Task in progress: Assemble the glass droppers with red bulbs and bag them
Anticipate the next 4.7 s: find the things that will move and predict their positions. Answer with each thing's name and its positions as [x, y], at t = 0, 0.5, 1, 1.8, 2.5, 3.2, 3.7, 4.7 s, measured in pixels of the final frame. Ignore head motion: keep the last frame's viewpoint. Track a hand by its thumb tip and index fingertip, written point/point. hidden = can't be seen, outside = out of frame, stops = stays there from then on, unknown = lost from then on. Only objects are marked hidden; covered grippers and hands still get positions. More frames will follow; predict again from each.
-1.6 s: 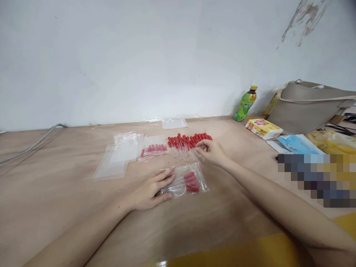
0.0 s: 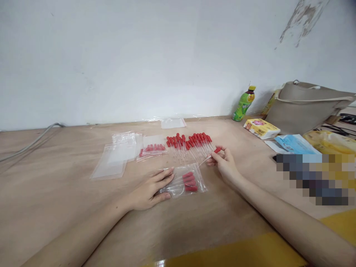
glass dropper with red bulb: [211, 155] [205, 162] [194, 170] hidden hidden hidden hidden hidden
clear zip bag of red-bulb droppers: [183, 181] [183, 181] [182, 180] [181, 179] [182, 179] [182, 179] [182, 178] [162, 165]
right hand: [212, 152]/[217, 148] [209, 156]/[213, 155] [200, 173]/[198, 168] [193, 166]/[193, 169] [193, 171]/[191, 171] [193, 170]/[192, 172] [192, 171]/[198, 174] [187, 179]/[188, 182]

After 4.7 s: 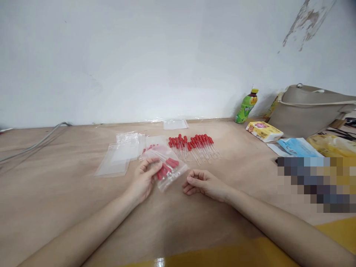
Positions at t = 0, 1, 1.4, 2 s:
clear zip bag of red-bulb droppers: [164, 165] [156, 145] stops
empty clear zip bag: [115, 159] [115, 158] [117, 160] [179, 187]
left hand: [162, 163]/[159, 159] [124, 158]/[113, 156] [114, 157]/[115, 156] [166, 203]/[177, 186]
right hand: [188, 179]/[189, 183] [196, 173]/[199, 175] [195, 175]/[198, 176] [191, 146]/[192, 148]

